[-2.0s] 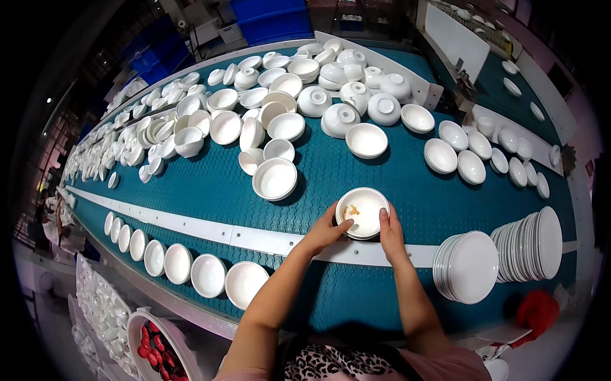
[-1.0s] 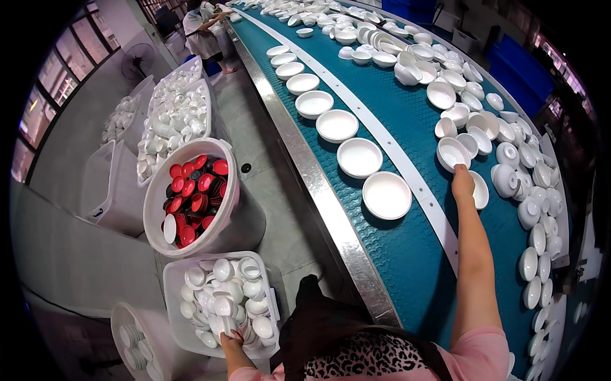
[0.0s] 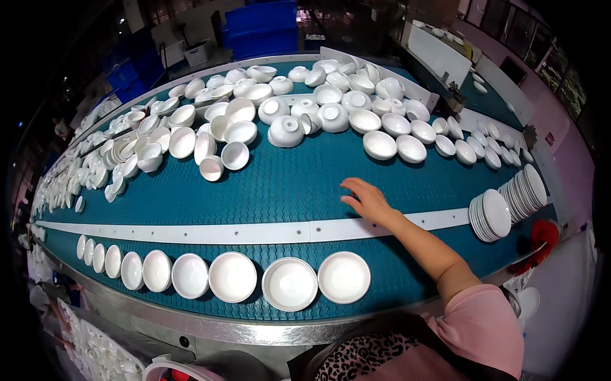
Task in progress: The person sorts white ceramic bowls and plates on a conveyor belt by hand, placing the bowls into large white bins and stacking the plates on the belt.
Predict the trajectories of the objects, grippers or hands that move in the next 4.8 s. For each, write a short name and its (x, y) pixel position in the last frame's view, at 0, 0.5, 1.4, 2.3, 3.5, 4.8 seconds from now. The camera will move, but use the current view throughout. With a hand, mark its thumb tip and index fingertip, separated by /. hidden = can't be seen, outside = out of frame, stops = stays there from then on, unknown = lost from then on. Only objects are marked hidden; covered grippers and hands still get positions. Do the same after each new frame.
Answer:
white ceramic bowl: (344, 277) (344, 277) (344, 277) (469, 250) (539, 227) (539, 227)
white ceramic bowl: (290, 284) (290, 284) (385, 275) (476, 240) stops
white ceramic bowl: (379, 145) (370, 142) (405, 153) (485, 221) (476, 252) (527, 230)
white ceramic bowl: (411, 149) (398, 166) (425, 138) (494, 237) (543, 227) (543, 227)
stack of white bowls: hidden hidden hidden hidden (442, 161) (505, 198)
left hand: (274, 370)/(268, 366) (278, 346)/(269, 344) (396, 299)/(397, 290) (462, 273)/(461, 266) (472, 276)/(472, 259) (518, 246)/(520, 238)
right hand: (345, 199)/(346, 186) (368, 164)/(370, 153) (411, 143)/(403, 134) (480, 244)/(478, 235) (451, 156)/(446, 146) (512, 200)/(508, 194)

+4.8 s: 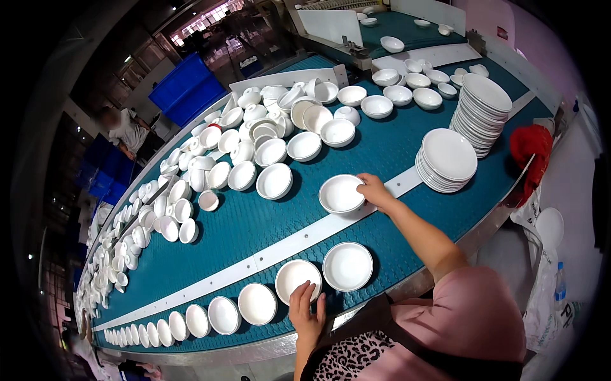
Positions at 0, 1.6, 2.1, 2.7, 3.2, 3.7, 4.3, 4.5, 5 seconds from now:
white ceramic bowl: (298, 282) (318, 275) stops
white ceramic bowl: (347, 266) (347, 266) (347, 266) (381, 249) (373, 259) (381, 245) stops
stack of white bowls: (342, 193) outside outside hidden hidden hidden hidden hidden hidden
white ceramic bowl: hidden (286, 155) (333, 187) (429, 216) (432, 229) (430, 224) (449, 204) stops
white ceramic bowl: hidden (322, 122) (394, 157) (470, 196) (470, 203) (472, 200) (479, 174) (478, 181) (473, 182)
white ceramic bowl: hidden hidden hidden (381, 115) (365, 119) (410, 134) (486, 132) (509, 148) (512, 159)
white ceramic bowl: hidden hidden hidden (400, 97) (394, 97) (433, 110) (509, 138) (521, 143) (517, 147)
white ceramic bowl: hidden hidden hidden hidden (357, 93) (389, 106) (524, 127) stops
left hand: (321, 295)/(314, 286) outside outside (410, 272)/(397, 261) (419, 258)/(402, 256) (475, 216)/(461, 207) (491, 197)/(489, 191) (496, 196)/(492, 189) (519, 178)/(510, 165)
right hand: (358, 189)/(354, 180) (309, 150)/(292, 147) (365, 188)/(352, 178) (455, 236)/(446, 227) (367, 109)/(361, 92) (409, 123)/(398, 114) (493, 150)/(487, 144) (512, 168)/(508, 163) (445, 89)/(437, 82)

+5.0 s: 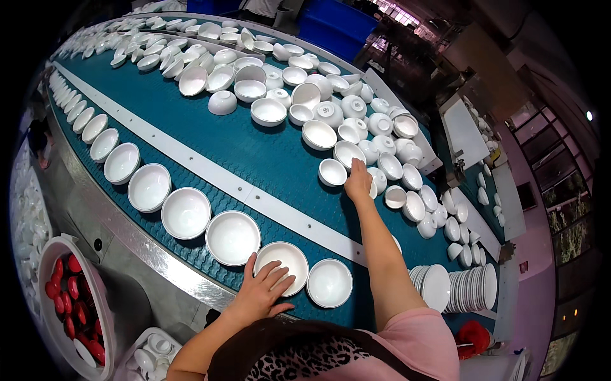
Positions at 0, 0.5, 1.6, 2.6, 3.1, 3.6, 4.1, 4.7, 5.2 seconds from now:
white ceramic bowl: (348, 155) (350, 224) (363, 293) (360, 282) stops
small white ceramic bowl: (368, 188) (381, 224) stops
white ceramic bowl: hidden hidden (396, 196) (404, 299) (399, 296) (399, 290) stops
white ceramic bowl: hidden hidden (430, 200) (428, 266) (433, 304) (429, 300) (424, 300) (416, 297) (406, 290)
white ceramic bowl: hidden hidden (441, 213) (441, 278) (451, 296) (445, 306) (435, 305) (432, 304) (429, 302)
white ceramic bowl: hidden hidden (425, 224) (432, 305) (444, 320) (450, 314) (446, 307) (440, 304) (440, 304)
white ceramic bowl: hidden hidden hidden hidden hidden (455, 232) (455, 232) (450, 224) (428, 227)
white ceramic bowl: hidden hidden hidden hidden hidden (461, 243) (461, 243) (461, 243) (440, 242)
left hand: (290, 306)/(290, 279) (314, 310)/(324, 295) (371, 323)/(374, 305) (402, 320)/(413, 310) (416, 319)/(426, 303) (427, 317)/(433, 307) (430, 321)/(435, 314) (423, 315)/(429, 308) (428, 314)/(432, 308)
right hand: (351, 173)/(351, 160) (353, 247)/(353, 244) (404, 212)/(413, 198) (421, 280)/(421, 275) (436, 316)/(443, 305) (446, 313)/(450, 306) (452, 295)/(447, 293) (432, 225)/(436, 216) (426, 219)/(424, 212)

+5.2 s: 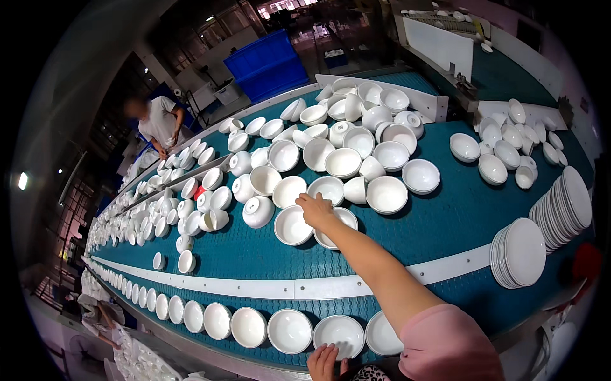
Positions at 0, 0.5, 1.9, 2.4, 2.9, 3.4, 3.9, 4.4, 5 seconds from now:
white ceramic bowl: (338, 337) (351, 323) (351, 323) (351, 323) (351, 323) (351, 323) hidden hidden hidden
white ceramic bowl: (384, 333) (390, 320) (449, 307) (449, 307) (449, 307) (449, 307) (449, 307) hidden hidden
white ceramic bowl: (293, 225) (404, 264) (493, 289) (485, 294) stops
white ceramic bowl: (337, 229) (452, 269) (519, 272) (517, 275) (511, 273) (509, 278) stops
white ceramic bowl: (326, 190) (442, 226) (546, 264) (546, 264) (546, 264) (541, 269) (528, 268) stops
white ceramic bowl: (289, 191) (399, 220) (504, 196) (481, 199) (549, 221) (561, 233) (574, 239) (568, 243) (566, 240)
white ceramic bowl: hidden (485, 200) (485, 200) (474, 169) (526, 215) (544, 228) (560, 246) stops
left hand: (345, 358)/(335, 349) (408, 349)/(404, 335) (499, 311)/(496, 301) (521, 297)/(518, 286) (533, 289)/(533, 277) (542, 293)/(539, 286) (560, 275)/(559, 253) (564, 271)/(563, 256) (566, 260)/(564, 248)
right hand: (306, 210)/(300, 203) (418, 251)/(408, 236) (523, 238)/(523, 223) (461, 188)/(462, 176) (531, 236)/(528, 227) (547, 249)/(546, 242) (566, 214)/(566, 206) (556, 206)/(554, 204) (548, 167)/(547, 158)

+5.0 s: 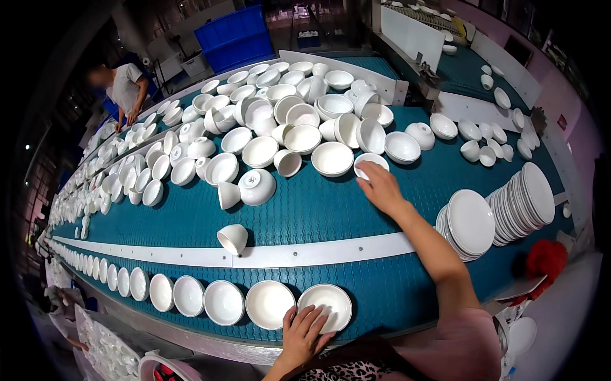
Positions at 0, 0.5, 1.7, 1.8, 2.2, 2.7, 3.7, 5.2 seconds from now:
white ceramic bowl: (325, 309) (320, 310) (419, 290) (423, 284) (434, 272) stops
white ceramic bowl: (270, 305) (270, 305) (396, 292) (398, 286) (398, 286) (398, 286) (398, 286) hidden
white ceramic bowl: (260, 151) (305, 169) (415, 161) (445, 179) (494, 233) (498, 250) (469, 253) (423, 275)
white ceramic bowl: (332, 159) (340, 187) (408, 201) (429, 223) (459, 255) (460, 259) (432, 268) (432, 268)
white ceramic bowl: hidden hidden hidden hidden (453, 131) (441, 125) (510, 211) (518, 228)
white ceramic bowl: hidden hidden (422, 141) (422, 141) (422, 141) (422, 141) (517, 239) (510, 238)
left hand: (333, 334)/(325, 316) (330, 335)/(322, 323) (416, 320)/(406, 299) (424, 316)/(423, 299) (466, 288)/(468, 271) (472, 282)/(466, 267) (489, 269)/(489, 262) (514, 255)/(514, 248)
right hand: (359, 181)/(358, 167) (314, 196)/(311, 189) (411, 185)/(407, 180) (433, 206)/(431, 200) (477, 263)/(479, 245) (426, 140)/(425, 126) (509, 234)/(505, 226) (501, 180)/(501, 177)

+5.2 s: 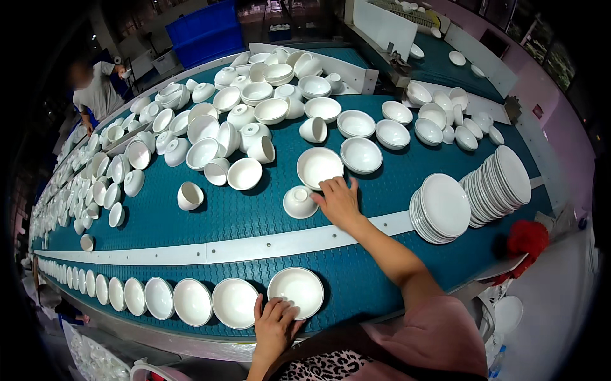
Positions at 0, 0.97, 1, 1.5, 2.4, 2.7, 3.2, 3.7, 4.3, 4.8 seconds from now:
white ceramic bowl: (295, 292) (346, 280) (345, 280) (357, 274) stops
white ceramic bowl: (320, 168) (341, 160) (341, 163) (366, 211) (389, 264) (379, 273) (371, 263) stops
white ceramic bowl: (355, 124) (354, 127) (354, 129) (384, 169) (455, 238) (455, 238) (427, 248) (392, 250) stops
white ceramic bowl: (361, 155) (389, 135) (390, 137) (419, 173) (473, 234) (473, 234) (473, 234) (446, 239) (417, 240) (417, 240)
white ceramic bowl: hidden hidden hidden (398, 116) (398, 116) (385, 116) (451, 187) (481, 225) stops
white ceramic bowl: hidden hidden hidden (426, 132) (426, 132) (410, 131) (473, 195) (497, 223) (497, 223) hidden
white ceramic bowl: hidden hidden hidden hidden (468, 156) (468, 156) (468, 156) (468, 156) (463, 165) (505, 208)
white ceramic bowl: hidden hidden hidden hidden (480, 147) (480, 147) (480, 147) (480, 147) (480, 165) (518, 203)
left hand: (301, 320)/(296, 311) (363, 306)/(358, 297) (365, 306)/(361, 296) (411, 262)/(411, 237) (427, 281)/(418, 271) (430, 279)/(423, 267) (459, 269)/(456, 255) (472, 253)/(469, 241) (490, 240)/(487, 229) (490, 242)/(491, 234)
right hand: (313, 196)/(322, 189) (359, 153)/(353, 140) (360, 155)/(354, 141) (381, 198)/(381, 184) (438, 191)/(437, 177) (380, 131)/(381, 115) (453, 210)/(452, 195) (482, 203)/(482, 195) (457, 179)/(456, 171) (497, 231)/(498, 219)

